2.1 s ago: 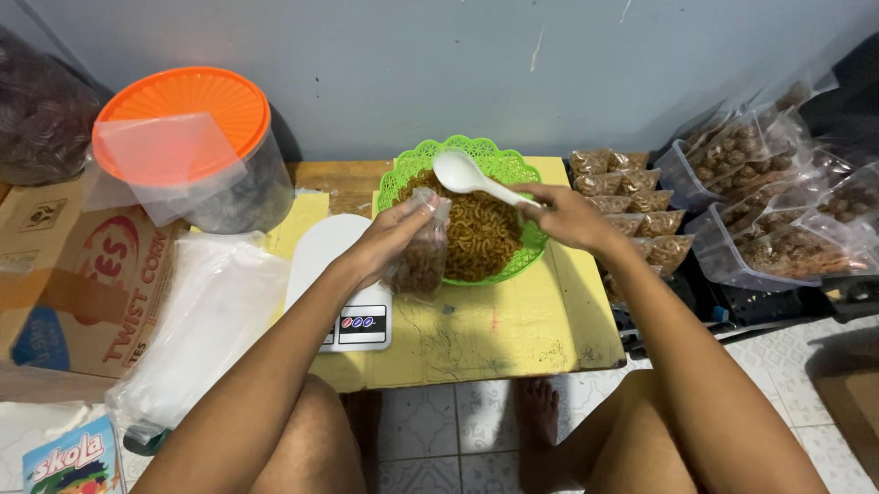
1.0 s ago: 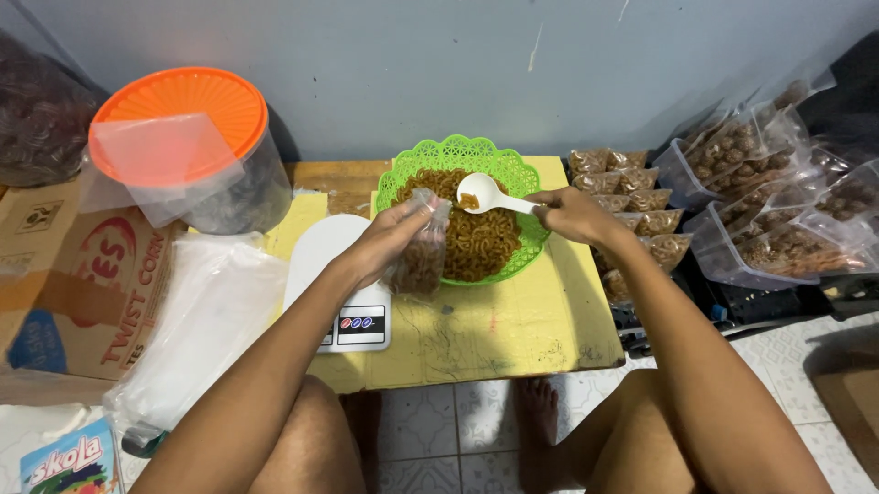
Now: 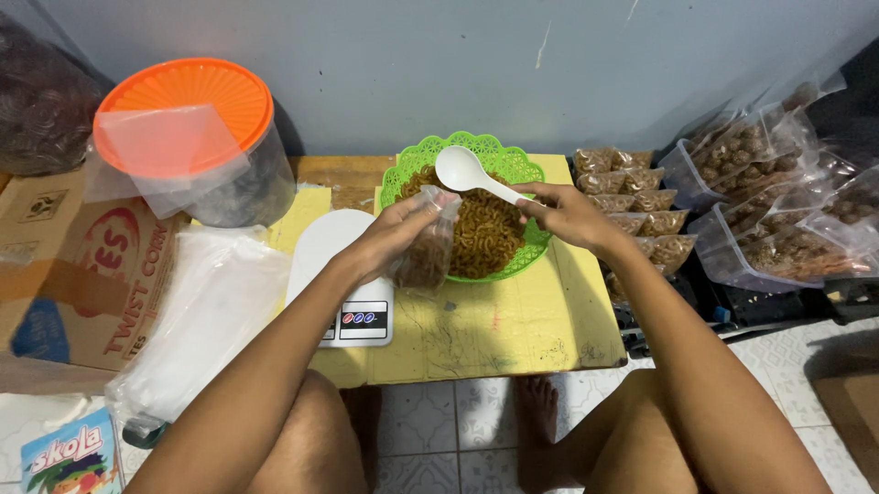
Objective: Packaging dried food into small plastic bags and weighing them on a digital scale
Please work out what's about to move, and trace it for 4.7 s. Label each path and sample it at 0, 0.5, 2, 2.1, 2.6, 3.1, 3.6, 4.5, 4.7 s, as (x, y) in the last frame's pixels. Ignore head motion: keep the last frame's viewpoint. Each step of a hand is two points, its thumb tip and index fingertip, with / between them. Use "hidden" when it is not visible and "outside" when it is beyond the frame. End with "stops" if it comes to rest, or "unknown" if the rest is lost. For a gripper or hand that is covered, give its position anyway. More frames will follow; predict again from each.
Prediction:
white plastic spoon: (481, 178) (498, 189) (465, 190) (464, 190) (461, 197) (483, 166) (481, 204) (499, 194) (488, 188)
left hand: (443, 196)/(450, 193) (427, 191)/(464, 181) (436, 201)/(443, 205) stops
right hand: (522, 203)/(508, 186) (532, 212)/(519, 200) (521, 210)/(500, 194) (520, 212)/(500, 194) (515, 218)/(495, 198) (530, 198)/(516, 178) (519, 228)/(505, 214) (540, 213)/(528, 202) (538, 203)/(519, 193)

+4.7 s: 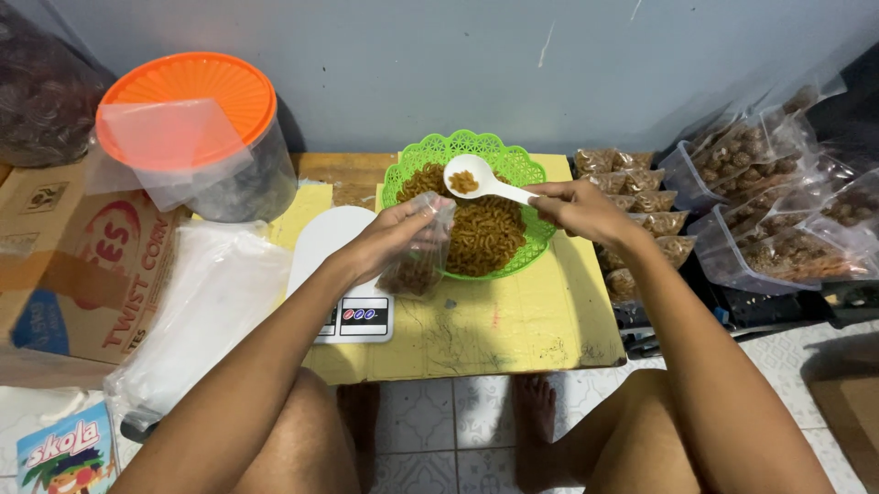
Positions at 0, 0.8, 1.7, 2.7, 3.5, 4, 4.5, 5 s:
white plastic spoon: (490, 185) (463, 196) (487, 201) (487, 208) (467, 197) (484, 160) (497, 184) (485, 194)
left hand: (437, 199)/(448, 203) (438, 195)/(446, 210) (439, 199)/(451, 200) (436, 200)/(447, 201) (437, 195)/(445, 209) (437, 212)/(451, 209) (419, 195)/(441, 198) (429, 228)/(449, 221)
right hand: (540, 200)/(522, 191) (517, 219)/(497, 202) (516, 219)/(508, 209) (524, 220)/(515, 216) (520, 214)/(498, 198) (522, 192)/(513, 174) (533, 208)/(525, 200) (513, 211)/(506, 202)

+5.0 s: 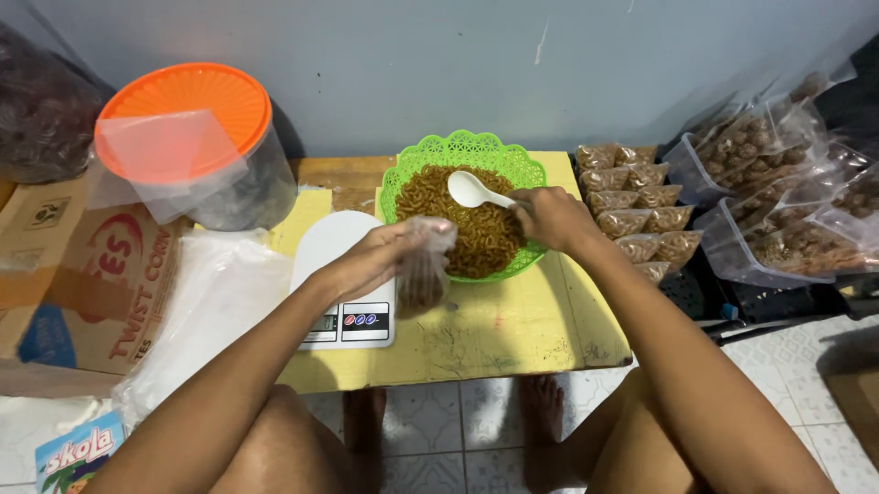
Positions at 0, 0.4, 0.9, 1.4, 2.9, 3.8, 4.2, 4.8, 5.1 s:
white plastic spoon: (485, 195) (487, 193) (493, 198) (466, 191) (480, 202) (464, 203) (458, 201) (479, 221) (486, 222)
left hand: (427, 233)/(447, 225) (428, 211)/(449, 202) (428, 206)/(447, 203) (431, 203)/(445, 209) (432, 203)/(444, 214) (430, 205)/(440, 215) (426, 210)/(439, 214) (423, 212)/(437, 219) (428, 211)/(436, 224)
right hand: (514, 211)/(506, 202) (515, 212)/(508, 201) (527, 211)/(520, 206) (522, 210)/(504, 194) (509, 216)/(505, 208) (519, 223)/(502, 205) (511, 219)/(493, 201) (513, 227)/(506, 222) (520, 224)/(514, 220)

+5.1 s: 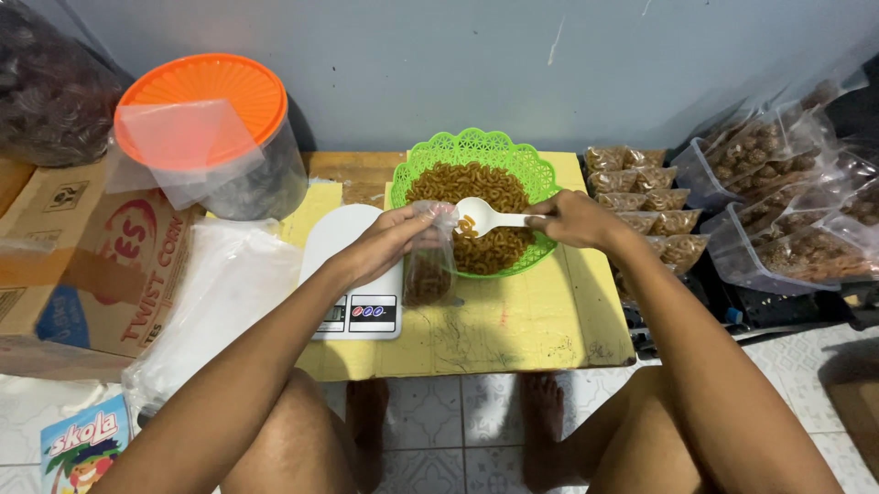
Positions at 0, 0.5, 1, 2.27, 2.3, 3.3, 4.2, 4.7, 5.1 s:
white plastic spoon: (493, 218) (500, 214) (498, 203) (457, 193) (457, 191) (473, 182) (514, 199) (512, 215) (514, 218)
right hand: (527, 220)/(521, 217) (536, 218)/(529, 214) (548, 210)/(534, 207) (510, 216)/(492, 204) (509, 216)/(492, 205) (524, 201)/(503, 187) (544, 216)/(539, 208) (546, 226)/(539, 219) (556, 222)/(545, 222)

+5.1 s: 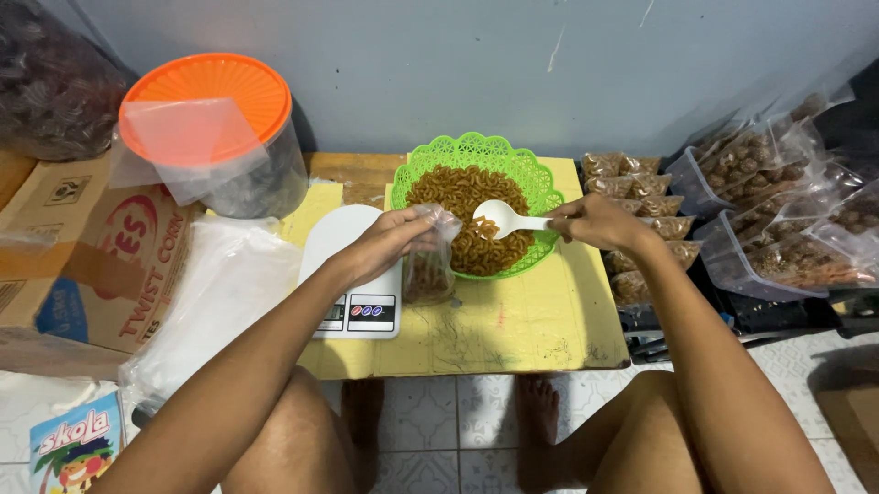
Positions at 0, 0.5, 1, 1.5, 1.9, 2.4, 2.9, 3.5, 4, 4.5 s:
white plastic spoon: (514, 221) (499, 194) (468, 198) (465, 192) (502, 211) (509, 225) (502, 229) (493, 202) (482, 204) (447, 189)
right hand: (556, 226)/(545, 226) (551, 205)/(537, 198) (523, 216)/(504, 201) (520, 215)/(501, 197) (546, 222)/(535, 215) (548, 228)/(537, 226) (549, 226)/(536, 228) (545, 211)/(531, 205) (537, 218)/(518, 206) (497, 213)/(477, 197)

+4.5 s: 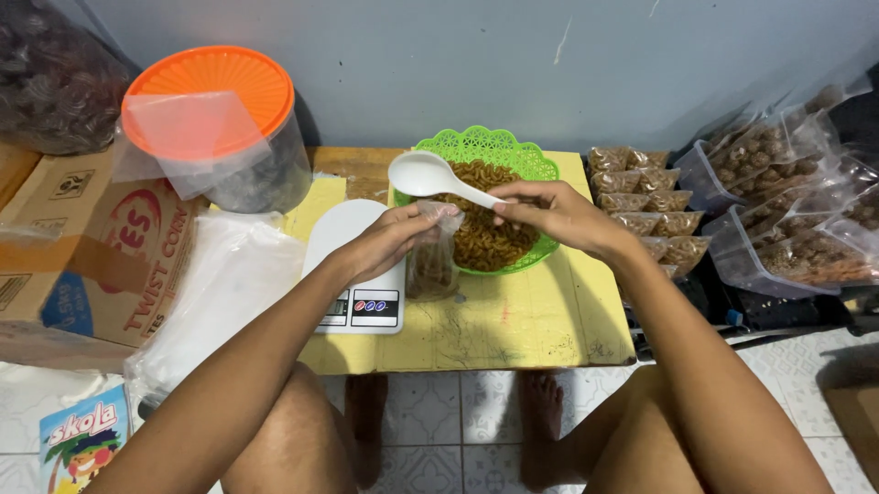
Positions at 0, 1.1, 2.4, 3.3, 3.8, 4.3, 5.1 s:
white plastic spoon: (449, 184) (509, 212) stops
small clear plastic bag of dried macaroni: (433, 252) (433, 266) (488, 281) (357, 235) (347, 228) stops
left hand: (443, 208)/(454, 208) (442, 244)/(454, 241) (502, 275)/(508, 271) (353, 211)/(355, 205) (344, 208)/(326, 193) (315, 206)/(282, 195) (325, 182)/(319, 178)
right hand: (500, 208)/(479, 192) (439, 267)/(438, 226) (518, 186)/(522, 153) (493, 165)/(490, 154) (452, 169)/(448, 162) (418, 162)/(414, 154) (468, 172)/(466, 168)

